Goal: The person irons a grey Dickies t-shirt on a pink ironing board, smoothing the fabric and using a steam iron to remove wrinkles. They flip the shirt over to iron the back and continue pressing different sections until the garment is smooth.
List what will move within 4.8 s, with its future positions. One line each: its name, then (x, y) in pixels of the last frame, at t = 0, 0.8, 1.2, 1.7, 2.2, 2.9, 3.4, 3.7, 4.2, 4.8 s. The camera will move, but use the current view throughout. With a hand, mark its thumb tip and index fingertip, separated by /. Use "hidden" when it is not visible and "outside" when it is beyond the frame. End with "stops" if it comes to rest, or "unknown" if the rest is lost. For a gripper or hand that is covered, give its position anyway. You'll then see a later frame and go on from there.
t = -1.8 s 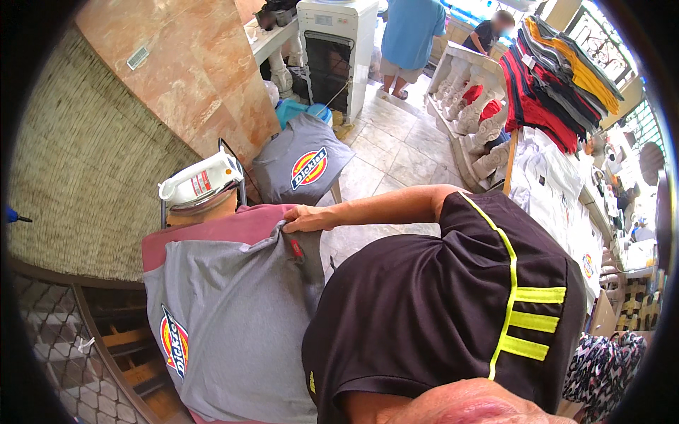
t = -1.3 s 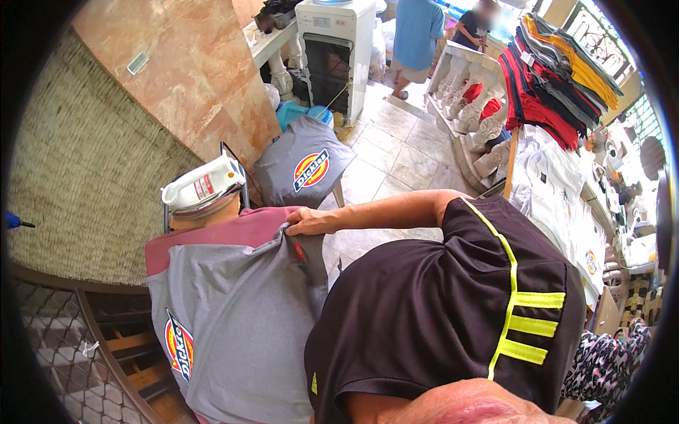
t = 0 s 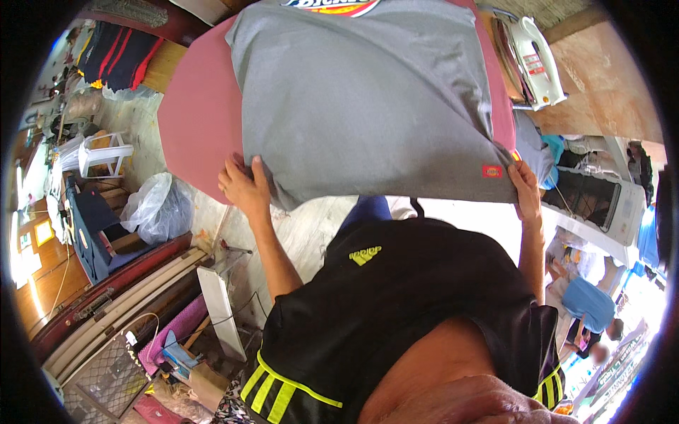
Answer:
grey Dickies sleeveless shirt: (366, 101) (378, 152) (374, 160) (370, 160) (346, 105) (348, 100) (358, 91) (363, 99) (365, 95) (359, 101)
left hand: (256, 159)/(231, 155) (227, 235)/(219, 229) (269, 255)/(256, 249) (291, 265)/(278, 260) (243, 158)/(235, 159) (247, 160)/(243, 157) (273, 32)/(268, 17) (268, 17)/(265, 11) (289, 8)/outside (332, 50)/(295, 25)
right hand: (510, 168)/(507, 171) (536, 206)/(529, 194) (501, 232)/(496, 227) (490, 243)/(486, 239) (378, 79)/(379, 70) (252, 16)/(255, 13) outside outside outside (406, 22)/outside

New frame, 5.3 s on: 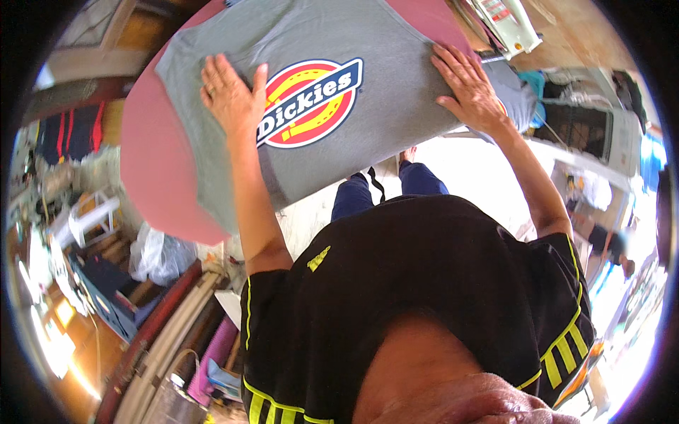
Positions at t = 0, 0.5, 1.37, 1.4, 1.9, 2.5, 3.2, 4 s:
grey Dickies sleeveless shirt: (308, 95) (295, 98) (288, 94) (288, 94) (288, 94) (288, 94) (304, 86) (306, 86)
white steam iron: (504, 21) (488, 4) (427, 112) (429, 110) (429, 95) (476, 107) (382, 17) outside
left hand: (265, 68)/(218, 57) (462, 148)/(453, 112) (352, 89)/(319, 62) (352, 89)/(321, 62) (352, 91)/(325, 62) (349, 96)/(321, 67) (283, 7)/(275, 3) outside
right hand: (437, 92)/(435, 52) outside (428, 94)/(445, 85) (426, 88)/(442, 80) (434, 81)/(443, 68) (488, 100)/(489, 93) outside outside

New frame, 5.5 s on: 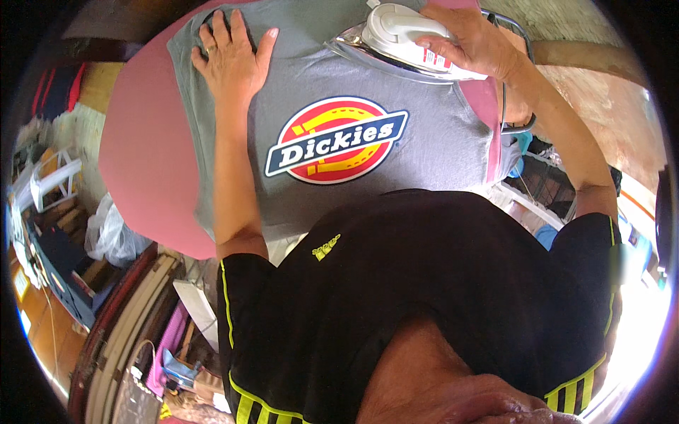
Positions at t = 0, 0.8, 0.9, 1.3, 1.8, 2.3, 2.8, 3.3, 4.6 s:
grey Dickies sleeveless shirt: (331, 122) (329, 128) (329, 129) (329, 125) (325, 129) (323, 122) (308, 154) (320, 128) (327, 109)
white steam iron: (412, 47) (374, 47) (374, 45) (331, 54) (269, 69) (355, 15) (297, 101) (216, 66) (222, 42)
left hand: (273, 31)/(238, 9) (258, 58)/(251, 50) (259, 62)/(252, 54) (248, 55)/(246, 54) (230, 45)/(237, 40) (208, 32)/(217, 17) (209, 13)/(209, 5) (187, 19)/(193, 23) (175, 28)/(178, 24)
right hand: (424, 43)/(422, 23) (378, 44)/(380, 20) (377, 40)/(374, 15) (333, 52)/(338, 24) (262, 75)/(269, 45) outside (292, 72)/(308, 56) (190, 44)/(214, 32) (181, 10)/outside

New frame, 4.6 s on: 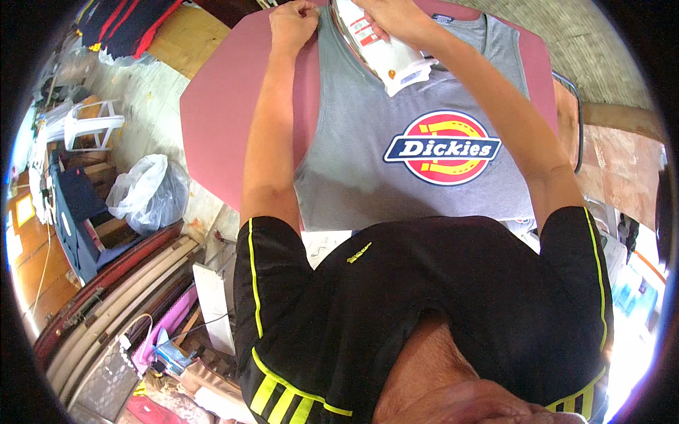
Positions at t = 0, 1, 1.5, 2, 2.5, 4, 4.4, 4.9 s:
white steam iron: (377, 42) (378, 37) (342, 119) (311, 178) (328, 141) (497, 73) (556, 106) (497, 93)
left hand: (312, 10)/(314, 8) (300, 162)/(290, 174) (295, 179)/(278, 176) (327, 214)/(318, 217) (502, 151)/(496, 113) (501, 179)/(509, 145) (452, 110)/(454, 87) (388, 50)/(371, 13)
right hand: outside/(375, 1) (361, 23)/(359, 12) (347, 112)/(337, 97) (312, 178)/(299, 158) (304, 152)/(297, 126) (505, 75)/(506, 58) (561, 93)/(562, 83) (507, 97)/(510, 84)

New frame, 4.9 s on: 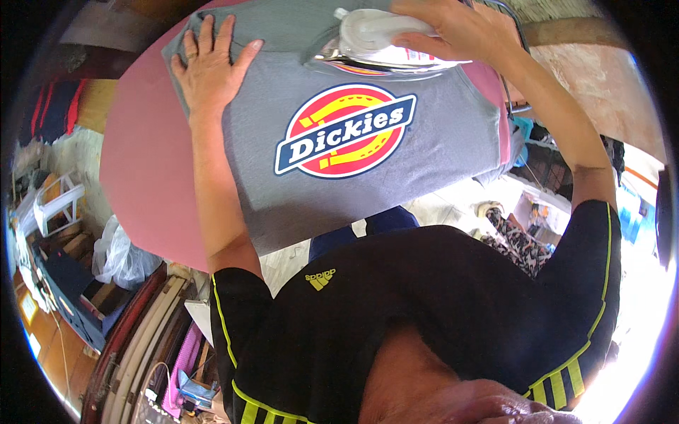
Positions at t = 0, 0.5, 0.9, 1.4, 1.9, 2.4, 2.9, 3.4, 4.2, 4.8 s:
grey Dickies sleeveless shirt: (339, 117) (339, 117) (339, 117) (338, 124) (339, 115) (330, 113) (327, 114) (327, 117) (334, 111) (322, 114)
white steam iron: (390, 45) (384, 38) (358, 39) (282, 60) (253, 67) (258, 27) (232, 42) (229, 39) (257, 34) (492, 26)
left hand: (260, 46)/(232, 16) (257, 47)/(225, 17) (255, 43)/(198, 17) (204, 37)/(192, 13) (199, 24)/(199, 23) (184, 31)/(183, 32) (179, 40)/(175, 38) (178, 40)/(175, 39) (171, 46)/(169, 46) (392, 97)/(372, 50)
right hand: (403, 44)/(405, 26) (402, 35)/(409, 20) (370, 34)/(370, 18) (277, 54)/(281, 28) (236, 68)/(242, 42) (217, 6)/outside (185, 5)/(213, 3) (188, 12)/(198, 5) outside outside

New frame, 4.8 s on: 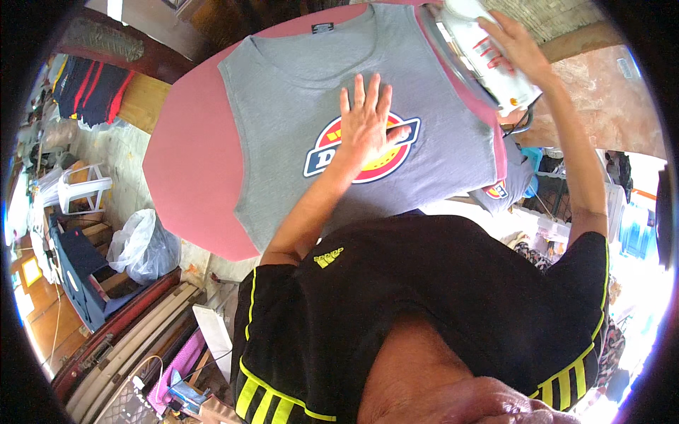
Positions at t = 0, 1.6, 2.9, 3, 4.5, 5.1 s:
grey Dickies sleeveless shirt: (345, 127) (345, 127) (345, 127) (345, 127) (356, 137) (358, 137)
white steam iron: (483, 58) (410, 30) (386, 38) (387, 35) (419, 59) (449, 96)
left hand: (402, 123)/(387, 83) (414, 134)/(401, 95) (416, 136)/(401, 98) (416, 136)/(401, 98) (361, 6)/(358, 7) (380, 10)/(369, 9)
right hand: (480, 22)/(487, 13) (405, 4)/outside (382, 12)/(381, 16) (380, 10)/(379, 14) (419, 38)/(417, 35) (455, 91)/(453, 77)

